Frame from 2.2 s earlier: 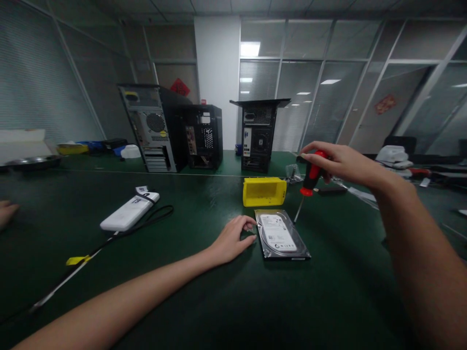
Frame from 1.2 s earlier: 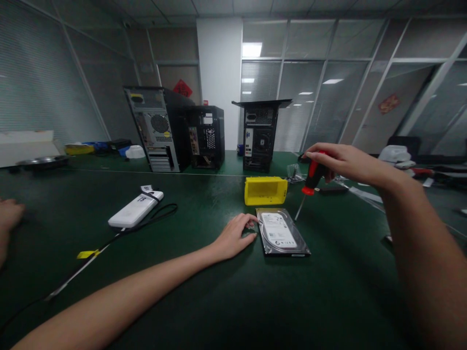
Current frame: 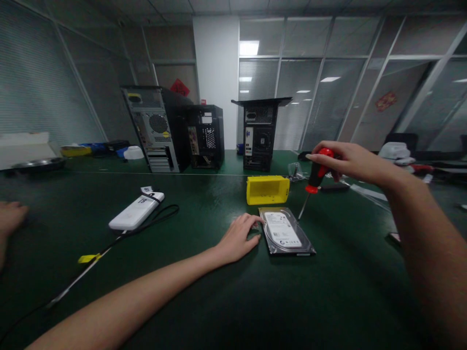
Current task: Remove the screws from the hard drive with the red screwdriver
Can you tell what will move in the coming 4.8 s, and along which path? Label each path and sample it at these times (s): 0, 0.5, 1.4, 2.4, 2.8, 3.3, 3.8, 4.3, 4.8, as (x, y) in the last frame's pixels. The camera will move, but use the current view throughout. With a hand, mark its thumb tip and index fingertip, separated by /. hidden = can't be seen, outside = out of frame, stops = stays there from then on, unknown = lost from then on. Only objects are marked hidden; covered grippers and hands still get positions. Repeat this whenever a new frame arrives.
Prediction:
red and black screwdriver: (314, 183) (313, 182) (322, 185) (319, 206) (319, 211) (319, 226) (315, 225) stops
left hand: (259, 237)/(266, 223) (259, 237)/(265, 223) (258, 235)/(260, 209) (259, 224)/(254, 232) (261, 225)/(254, 234) (260, 227)/(255, 232) (259, 229)/(254, 233) (257, 231)/(253, 235) (258, 232)/(251, 237)
right hand: (310, 160)/(312, 162) (313, 164)/(309, 158) (317, 167)/(325, 167) unknown

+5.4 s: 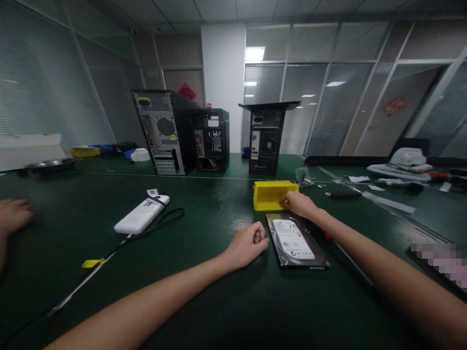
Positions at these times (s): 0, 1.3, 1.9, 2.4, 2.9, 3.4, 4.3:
right hand: (284, 205)/(281, 203) (297, 214)/(297, 218) stops

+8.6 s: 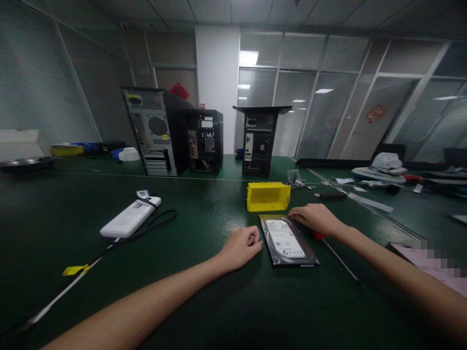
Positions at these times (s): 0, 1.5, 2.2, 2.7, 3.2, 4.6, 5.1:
red and black screwdriver: (318, 236) (306, 178) (304, 179) stops
right hand: (294, 215)/(290, 218) (302, 166)/(313, 153) (300, 167)/(311, 154) (302, 166)/(312, 153) (302, 166)/(313, 152) (299, 157)/(302, 152) (301, 156)/(301, 154)

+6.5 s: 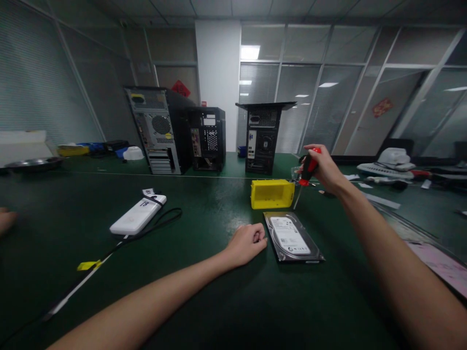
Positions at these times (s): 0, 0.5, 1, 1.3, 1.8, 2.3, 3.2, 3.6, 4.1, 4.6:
left hand: (265, 240)/(260, 243) (265, 240)/(260, 243) (265, 240)/(260, 243) (265, 240)/(260, 242) (265, 241)/(261, 243) (264, 241)/(260, 243) (267, 238)/(260, 242) (268, 239)/(260, 242) (269, 232)/(264, 238) (261, 234)/(259, 232)

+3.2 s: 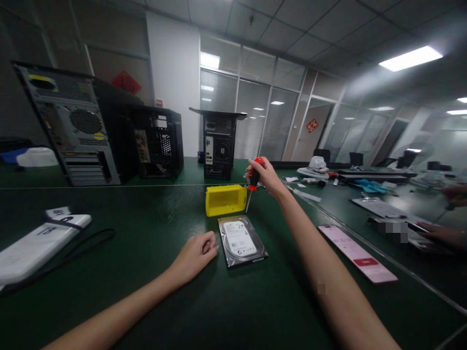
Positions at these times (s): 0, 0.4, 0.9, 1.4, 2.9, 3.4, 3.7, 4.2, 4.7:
left hand: (217, 247)/(210, 253) (218, 247)/(210, 253) (219, 240)/(215, 247) (212, 244)/(210, 241) (220, 247)/(219, 246) stops

